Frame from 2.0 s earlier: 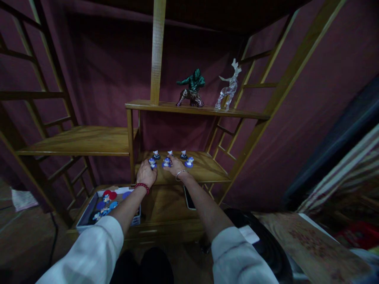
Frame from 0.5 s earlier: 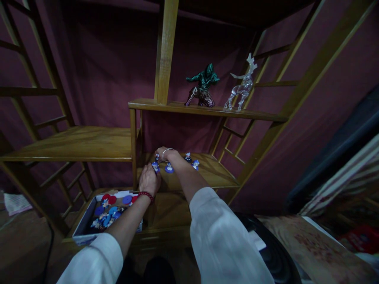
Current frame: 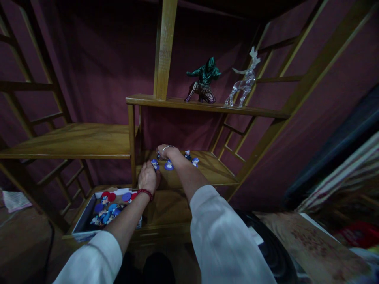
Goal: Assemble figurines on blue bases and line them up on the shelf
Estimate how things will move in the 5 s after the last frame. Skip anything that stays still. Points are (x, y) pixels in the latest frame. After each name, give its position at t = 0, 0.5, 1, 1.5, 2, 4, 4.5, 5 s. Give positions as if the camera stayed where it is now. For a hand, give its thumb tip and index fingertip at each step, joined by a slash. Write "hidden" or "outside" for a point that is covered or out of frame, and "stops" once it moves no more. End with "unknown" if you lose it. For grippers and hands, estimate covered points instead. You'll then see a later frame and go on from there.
right hand: (161, 161)/(158, 156) (160, 160)/(157, 152) (180, 155)/(175, 147) (174, 161)/(168, 154) (175, 160)/(169, 156) (168, 171)/(171, 158) stops

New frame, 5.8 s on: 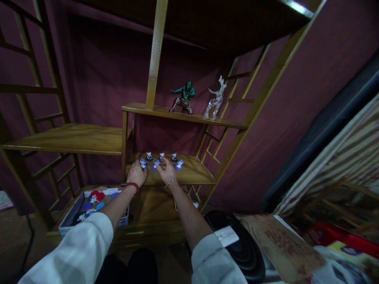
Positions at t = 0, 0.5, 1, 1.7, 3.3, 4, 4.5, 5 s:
small figurine on purple-blue base: (179, 164) (179, 164) (179, 164) (169, 163) stops
left hand: (145, 168)/(139, 160) (145, 168)/(139, 160) (145, 168)/(139, 160) (145, 168)/(140, 161) (145, 168)/(141, 163) (140, 176)/(139, 167) (145, 179)/(145, 172) (144, 178)/(142, 173)
right hand: (158, 165)/(161, 158) (177, 167)/(187, 161) (176, 167)/(181, 160) (166, 167)/(172, 157) unknown

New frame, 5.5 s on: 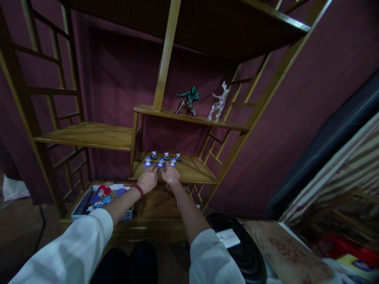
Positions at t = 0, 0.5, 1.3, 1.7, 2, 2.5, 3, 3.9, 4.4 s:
left hand: (156, 174)/(159, 168) (157, 173)/(158, 168) (157, 173)/(158, 168) (158, 174)/(159, 168) (158, 174)/(159, 169) (158, 174)/(159, 169) (158, 174)/(159, 168) (152, 190)/(155, 177) (144, 199)/(149, 190)
right hand: (162, 169)/(164, 162) (162, 168)/(164, 161) (161, 167)/(163, 162) (163, 169)/(165, 164) (166, 171)/(165, 169) (172, 169)/(180, 161) (169, 166)/(175, 160) (168, 178)/(168, 173) (150, 197)/(150, 184)

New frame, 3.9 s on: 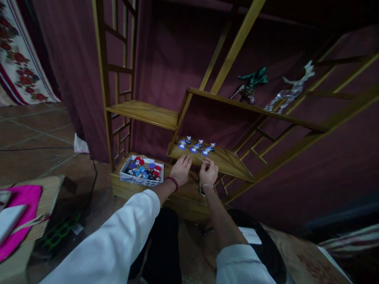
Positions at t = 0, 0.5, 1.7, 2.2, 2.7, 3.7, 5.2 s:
left hand: (189, 171)/(193, 160) (181, 176)/(186, 170) (147, 174)/(146, 175) (147, 172)/(148, 169) unknown
right hand: (206, 164)/(205, 159) (186, 176)/(187, 166) (148, 179)/(147, 177) (149, 178)/(150, 176) (149, 177)/(149, 174) (150, 174)/(149, 170) (150, 171)/(151, 168)

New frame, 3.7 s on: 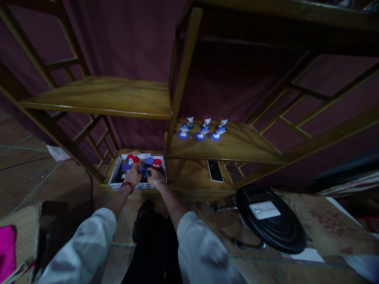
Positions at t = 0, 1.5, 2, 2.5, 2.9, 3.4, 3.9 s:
left hand: (140, 171)/(140, 167) (141, 169)/(143, 166) (141, 171)/(145, 168) (142, 171)/(144, 167) (143, 172)/(145, 170) (140, 173)/(142, 172) (129, 166)/(128, 162)

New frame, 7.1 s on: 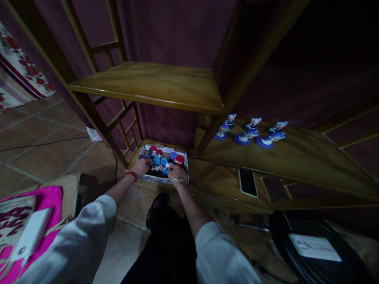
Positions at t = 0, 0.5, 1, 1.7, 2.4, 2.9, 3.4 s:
right hand: (171, 171)/(167, 169) (173, 168)/(173, 164) (173, 169)/(174, 164) (172, 170)/(168, 163) (174, 172)/(169, 167) (168, 180)/(163, 180) (169, 179)/(160, 173)

